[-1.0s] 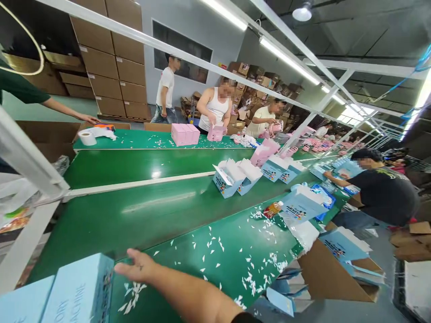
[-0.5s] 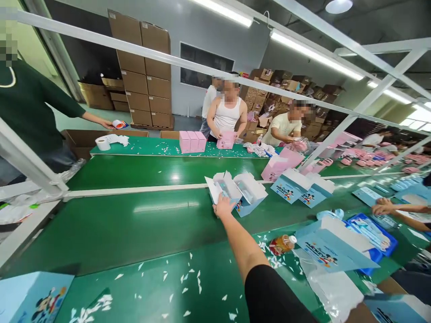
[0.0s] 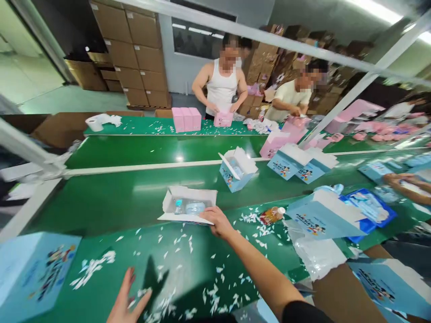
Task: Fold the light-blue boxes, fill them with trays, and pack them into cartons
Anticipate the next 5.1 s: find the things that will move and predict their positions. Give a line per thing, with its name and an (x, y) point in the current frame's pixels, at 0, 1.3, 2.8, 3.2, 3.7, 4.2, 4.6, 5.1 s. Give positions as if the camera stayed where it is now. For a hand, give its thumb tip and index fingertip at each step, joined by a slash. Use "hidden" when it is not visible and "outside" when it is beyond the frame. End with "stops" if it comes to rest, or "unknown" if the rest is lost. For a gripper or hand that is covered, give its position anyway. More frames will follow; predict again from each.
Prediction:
light-blue Mickey box: (189, 206) (183, 270) (185, 264) (186, 273) (187, 271) stops
left hand: (149, 286)/(131, 263) (169, 284)/(172, 279) (170, 263)/(157, 251) (155, 290)/(171, 269) (174, 283)/(180, 260) (173, 283)/(179, 260) (173, 282)/(180, 259) (172, 285)/(185, 266)
right hand: (206, 223)/(197, 219) (203, 270)/(204, 268) (205, 255)/(212, 239) (217, 266)/(209, 259) (197, 282)/(190, 279) (175, 276)/(178, 275) (215, 237)/(207, 232) (208, 276)/(199, 268)

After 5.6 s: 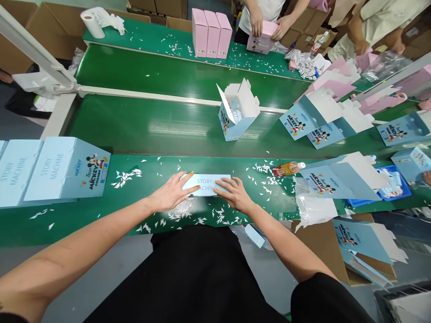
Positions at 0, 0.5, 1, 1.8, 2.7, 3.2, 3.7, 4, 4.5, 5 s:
light-blue Mickey box: (206, 187) (205, 185) (200, 181) (199, 179) (198, 181) (199, 180) (199, 181) (198, 183) (163, 174) (91, 160)
light-blue Mickey box: (238, 111) (238, 111) (238, 111) (238, 111) (238, 111) (238, 111) (238, 111) (238, 111) (238, 111) (176, 87)
left hand: (189, 196)/(200, 188) (186, 198)/(199, 188) (193, 202)/(189, 186) (194, 202)/(191, 185) (193, 203)/(191, 184) (193, 203)/(192, 184) (190, 203)/(192, 184) (190, 204)/(191, 184) (159, 195)/(154, 177) (94, 176)/(76, 165)
right hand: (223, 196)/(213, 191) (223, 193)/(218, 182) (210, 175)/(209, 188) (205, 176)/(207, 188) (192, 198)/(195, 212) (191, 197)/(193, 211) (204, 186)/(205, 181) (208, 183)/(207, 184) (214, 141)/(216, 129) (204, 118)/(203, 118)

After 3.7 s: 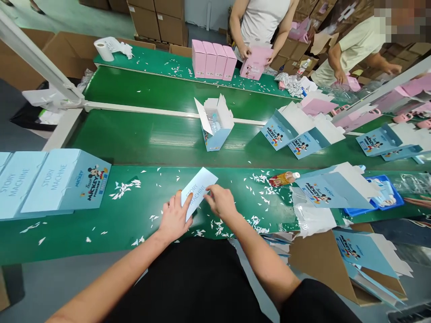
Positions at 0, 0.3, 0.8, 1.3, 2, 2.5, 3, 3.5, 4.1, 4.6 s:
light-blue Mickey box: (198, 191) (197, 193) (164, 185) (96, 173) stops
light-blue Mickey box: (215, 124) (215, 124) (215, 124) (209, 127) (198, 211) (200, 212) (199, 203) (201, 212) (204, 206) (204, 207)
left hand: (189, 214)/(191, 194) (188, 215)/(190, 194) (158, 205)/(154, 188) (95, 187)/(79, 177) (179, 216)/(168, 193) (184, 229)/(191, 221) (184, 205)/(174, 199) (173, 214)/(186, 208) (189, 222)/(191, 204) (189, 222)/(191, 204)
right hand: (203, 196)/(204, 191) (207, 193)/(206, 195) (212, 153)/(214, 142) (203, 131)/(202, 131) (225, 220)/(212, 216) (218, 227)/(213, 216) (217, 200)/(226, 190) (231, 204)/(221, 204) (213, 217)/(208, 215) (206, 207)/(198, 207)

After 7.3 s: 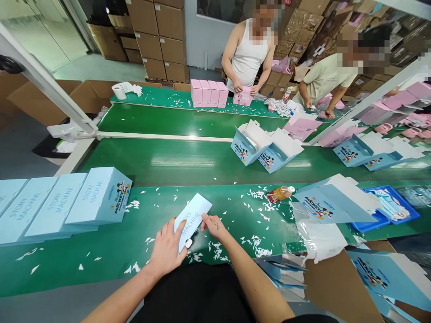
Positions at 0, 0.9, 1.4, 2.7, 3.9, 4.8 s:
light-blue Mickey box: (100, 196) (100, 196) (100, 196) (100, 196) (126, 191) (125, 193)
light-blue Mickey box: (192, 219) (192, 221) (192, 223) (192, 219) (92, 197) (92, 197)
light-blue Mickey box: (249, 144) (249, 144) (249, 144) (249, 144) (218, 136) (181, 181)
left hand: (183, 242)/(184, 222) (183, 253)/(183, 224) (186, 253)/(182, 224) (186, 242)/(185, 220) (129, 203)/(113, 191) (174, 224)/(160, 205)
right hand: (203, 213)/(201, 228) (184, 248)/(189, 262) (189, 244)/(186, 259) (189, 240)/(187, 254) (227, 153)/(232, 146) (216, 204)/(209, 205)

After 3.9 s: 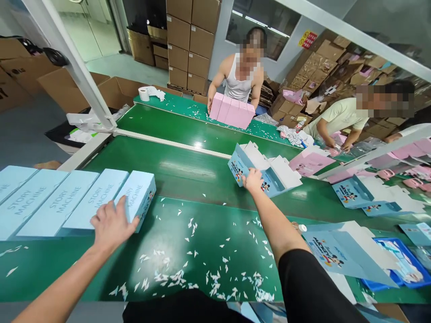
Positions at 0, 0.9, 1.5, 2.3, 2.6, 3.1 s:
light-blue Mickey box: (246, 164) (213, 216) (203, 277) (195, 273) (197, 270) (194, 280)
left hand: (137, 215)/(124, 198) (180, 249)/(169, 224) (166, 290)/(167, 265) (161, 293)/(162, 262) (163, 289)/(164, 258) (158, 320)/(179, 302)
right hand: (243, 176)/(249, 170) (230, 235)/(221, 234) (228, 297)/(236, 257) (226, 290)/(221, 260) (221, 290)/(214, 272) (227, 294)/(215, 282)

